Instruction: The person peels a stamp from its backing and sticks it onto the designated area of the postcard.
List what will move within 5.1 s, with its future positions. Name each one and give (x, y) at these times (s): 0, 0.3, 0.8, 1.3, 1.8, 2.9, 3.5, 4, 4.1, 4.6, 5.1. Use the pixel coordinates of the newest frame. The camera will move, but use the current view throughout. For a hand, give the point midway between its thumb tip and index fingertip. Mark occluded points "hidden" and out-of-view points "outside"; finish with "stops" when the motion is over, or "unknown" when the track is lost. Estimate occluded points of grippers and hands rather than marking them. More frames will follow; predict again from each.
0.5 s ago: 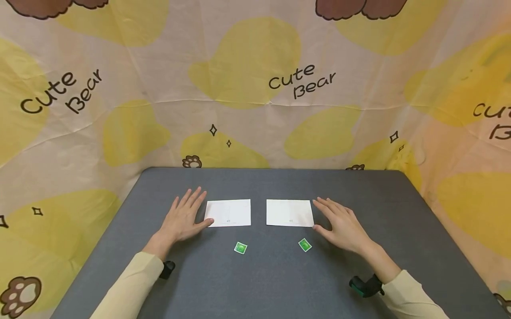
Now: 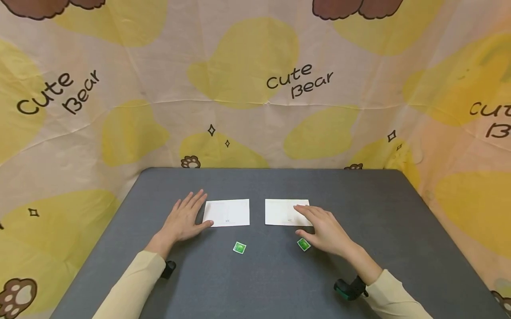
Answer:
green postage stamp: (240, 247) (240, 247) (240, 247) (240, 247) (240, 247) (239, 247) (239, 247) (237, 246) (236, 246) (241, 241) (252, 235)
right hand: (292, 221) (280, 226) (263, 239) (248, 242) (238, 247) (236, 250) (235, 249) (236, 247) (235, 246) (238, 241) (249, 232)

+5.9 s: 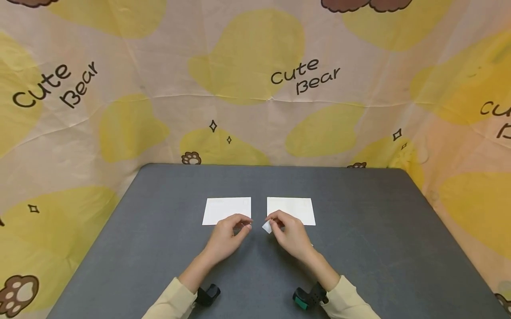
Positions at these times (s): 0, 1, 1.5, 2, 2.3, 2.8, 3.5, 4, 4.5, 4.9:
left hand: (248, 225) (258, 227) (261, 226) (261, 224) (261, 223) (263, 222) (264, 225) (263, 226) (260, 226) (256, 226)

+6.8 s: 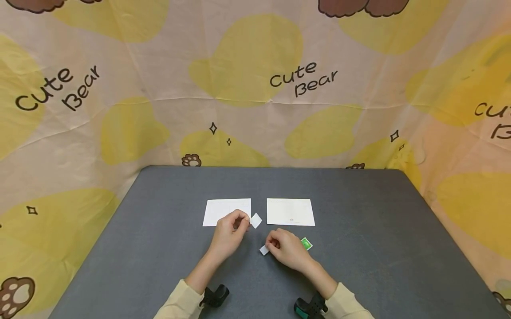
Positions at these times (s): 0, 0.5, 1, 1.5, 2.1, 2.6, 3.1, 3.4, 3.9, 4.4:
right hand: (265, 246) (267, 245) (267, 237) (265, 227) (267, 225) (268, 223) (266, 224) stops

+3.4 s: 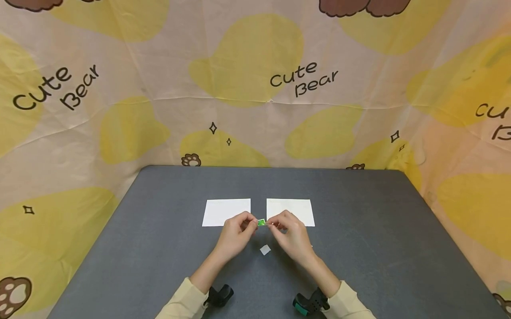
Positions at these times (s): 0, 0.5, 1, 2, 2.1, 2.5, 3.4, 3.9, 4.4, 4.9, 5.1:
green postage stamp: (261, 222) (260, 224) (261, 223) (265, 226) (265, 226) (267, 228) stops
left hand: (254, 224) (252, 223) (253, 223) (258, 234) (259, 235) (259, 230) (261, 236) stops

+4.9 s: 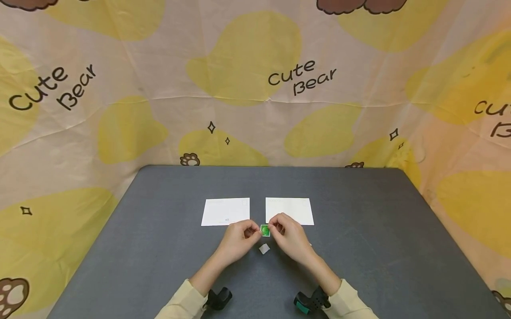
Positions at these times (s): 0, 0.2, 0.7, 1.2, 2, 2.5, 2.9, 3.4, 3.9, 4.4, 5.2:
green postage stamp: (265, 230) (264, 231) (266, 230) (267, 230) (267, 229) (267, 228) (266, 225) (264, 217) (260, 213) (255, 212) (248, 210)
left hand: (257, 235) (256, 235) (245, 230) (227, 218) (214, 210) (214, 210) unknown

